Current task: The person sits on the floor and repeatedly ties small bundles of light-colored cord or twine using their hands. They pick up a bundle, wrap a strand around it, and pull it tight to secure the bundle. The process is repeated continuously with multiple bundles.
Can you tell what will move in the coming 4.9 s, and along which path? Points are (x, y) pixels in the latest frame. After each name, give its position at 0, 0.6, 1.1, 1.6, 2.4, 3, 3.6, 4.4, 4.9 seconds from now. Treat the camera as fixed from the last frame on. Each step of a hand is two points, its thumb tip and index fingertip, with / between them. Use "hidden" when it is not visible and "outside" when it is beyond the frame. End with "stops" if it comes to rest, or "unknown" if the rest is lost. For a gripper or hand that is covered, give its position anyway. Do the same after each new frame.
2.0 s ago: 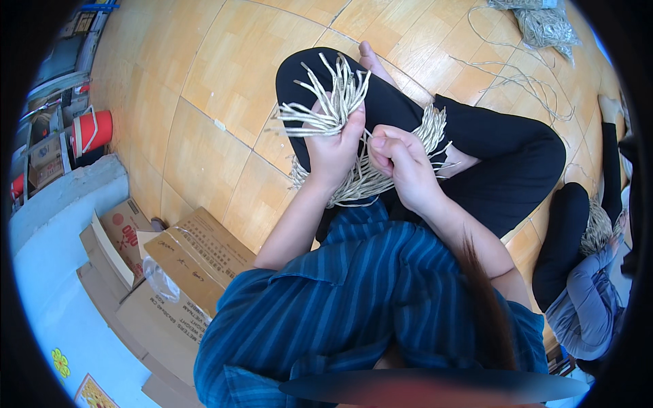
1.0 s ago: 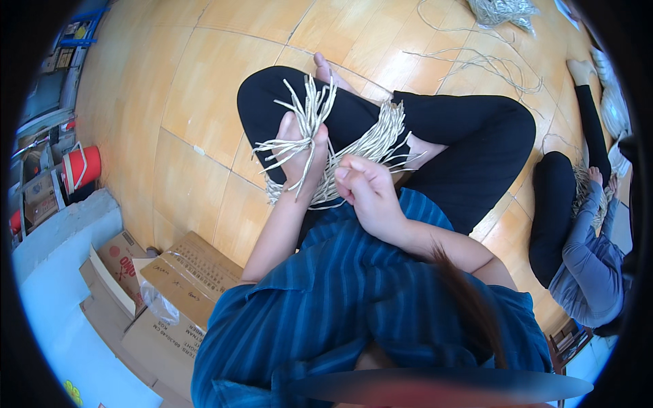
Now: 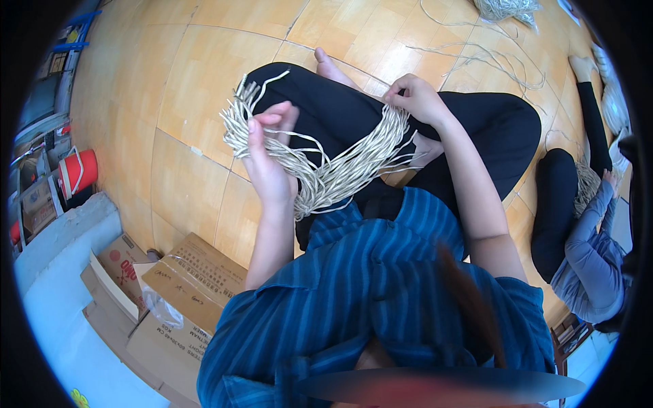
left hand: (248, 124)/(274, 119) (302, 109)/(313, 114) (311, 108)/(312, 125) (312, 117)/(309, 126) (304, 131)/(304, 117) (253, 116)/(275, 107) (284, 109)/(303, 100) (291, 109)/(297, 103) (320, 119)/(322, 122)
right hand: (387, 98)/(391, 97) (325, 112)/(328, 108) (313, 128)/(324, 149) (335, 145)/(342, 166) (292, 106)/(315, 114) (385, 101)/(397, 103) (363, 88)/(362, 87) (321, 93)/(328, 113) (333, 119)/(337, 138)

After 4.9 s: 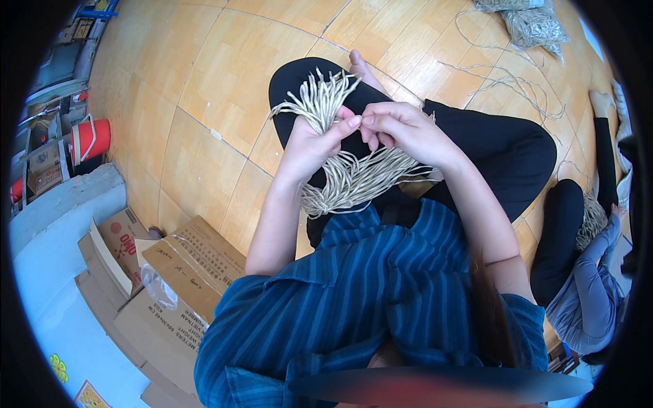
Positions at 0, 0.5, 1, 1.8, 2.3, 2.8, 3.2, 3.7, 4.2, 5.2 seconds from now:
left hand: (353, 119)/(353, 122) (346, 113)/(347, 130) (335, 107)/(323, 125) (338, 127)/(330, 140) (313, 114)/(318, 130) (316, 116)/(317, 109) (262, 117)/(298, 121) (314, 106)/(334, 93) (337, 112)/(340, 106) (337, 114)/(328, 127)
right hand: (367, 121)/(368, 140) (345, 133)/(348, 150) (346, 136)/(350, 152) (357, 171)/(366, 190) (353, 103)/(356, 127) (415, 119)/(423, 120) (415, 118)/(419, 118) (354, 124)/(356, 123) (365, 102)/(372, 112) (337, 151)/(345, 169)

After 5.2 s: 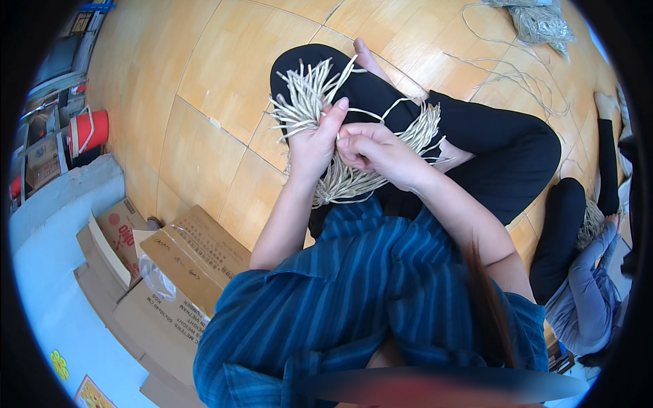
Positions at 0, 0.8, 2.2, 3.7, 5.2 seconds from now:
left hand: (341, 101)/(331, 115) (331, 96)/(319, 105) (299, 105)/(304, 115) (328, 96)/(322, 96) (290, 92)/(299, 114)
right hand: (340, 139)/(349, 158) (330, 131)/(338, 148) (370, 103)/(371, 112) (342, 133)/(352, 148) (410, 105)/(408, 103)

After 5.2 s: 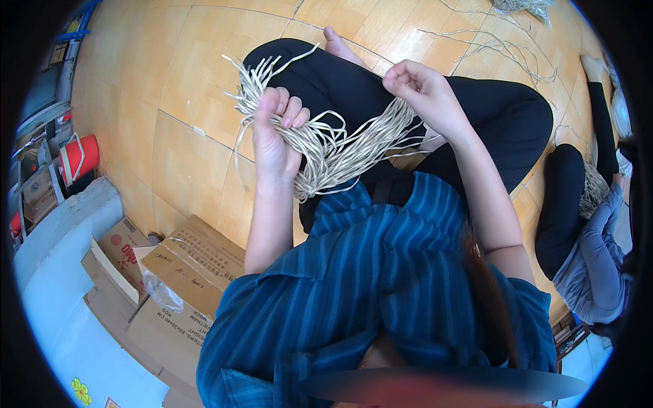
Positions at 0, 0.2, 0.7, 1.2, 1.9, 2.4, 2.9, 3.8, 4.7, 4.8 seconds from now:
left hand: (258, 91)/(271, 112) (269, 93)/(274, 107) (244, 90)/(268, 89) (234, 113)/(295, 73) (290, 84)/(301, 94) (313, 94)/(308, 101) (309, 98)/(307, 108) (299, 86)/(305, 94) (269, 79)/(284, 94) (271, 82)/(282, 100)
right hand: (386, 86)/(384, 84) (381, 121)/(374, 114) (341, 117)/(344, 104) (281, 86)/(283, 78) (342, 101)/(349, 101) (324, 106)/(338, 104) (309, 111)/(309, 131) (317, 123)/(324, 135) (318, 112)/(325, 128) (315, 116)/(324, 130)

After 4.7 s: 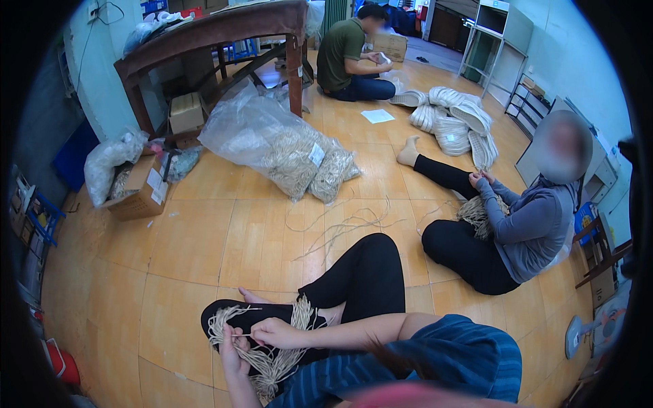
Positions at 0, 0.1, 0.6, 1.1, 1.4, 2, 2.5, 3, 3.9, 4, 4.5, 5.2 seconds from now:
left hand: (219, 325)/(231, 333) (220, 326)/(231, 335) (240, 326)/(240, 323) (242, 325)/(246, 324) (240, 323)/(239, 323) (232, 324)/(240, 339) (235, 324)/(241, 339) (239, 324)/(241, 333) (230, 331)/(239, 338) (220, 331)/(233, 338) (239, 328)/(248, 338) (237, 327)/(246, 338)
right hand: (253, 337)/(262, 345) (253, 339)/(262, 346) (260, 346)/(267, 352) (263, 346)/(270, 351) (260, 342)/(269, 349) (251, 340)/(253, 339) (249, 340)/(254, 343) (251, 338)/(259, 345) (246, 340)/(253, 349) (247, 339)/(258, 345) (256, 344)/(261, 350) (254, 345)/(263, 349)

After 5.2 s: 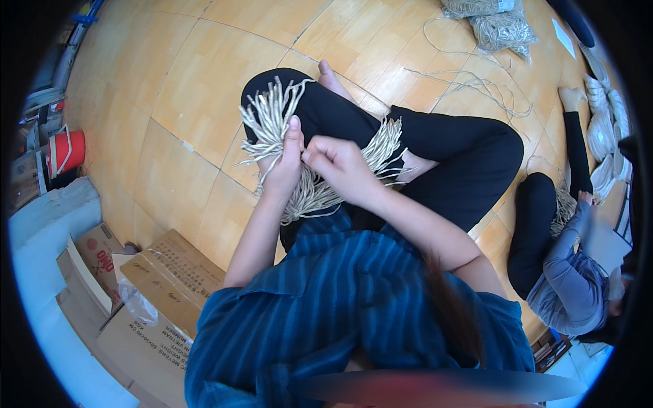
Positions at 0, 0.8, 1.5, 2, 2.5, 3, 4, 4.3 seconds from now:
left hand: (294, 119)/(299, 138) (266, 124)/(284, 119) (298, 122)/(310, 111) (285, 116)/(302, 118) (301, 124)/(300, 124) (297, 123)/(308, 129) (294, 130)/(295, 133) (282, 117)/(282, 120)
right hand: (305, 155)/(313, 165) (379, 120)/(381, 122) (312, 123)/(313, 124) (307, 102)/(308, 98) (325, 127)/(327, 129) (311, 127)/(326, 132) (306, 165)/(317, 179) (318, 130)/(321, 141)

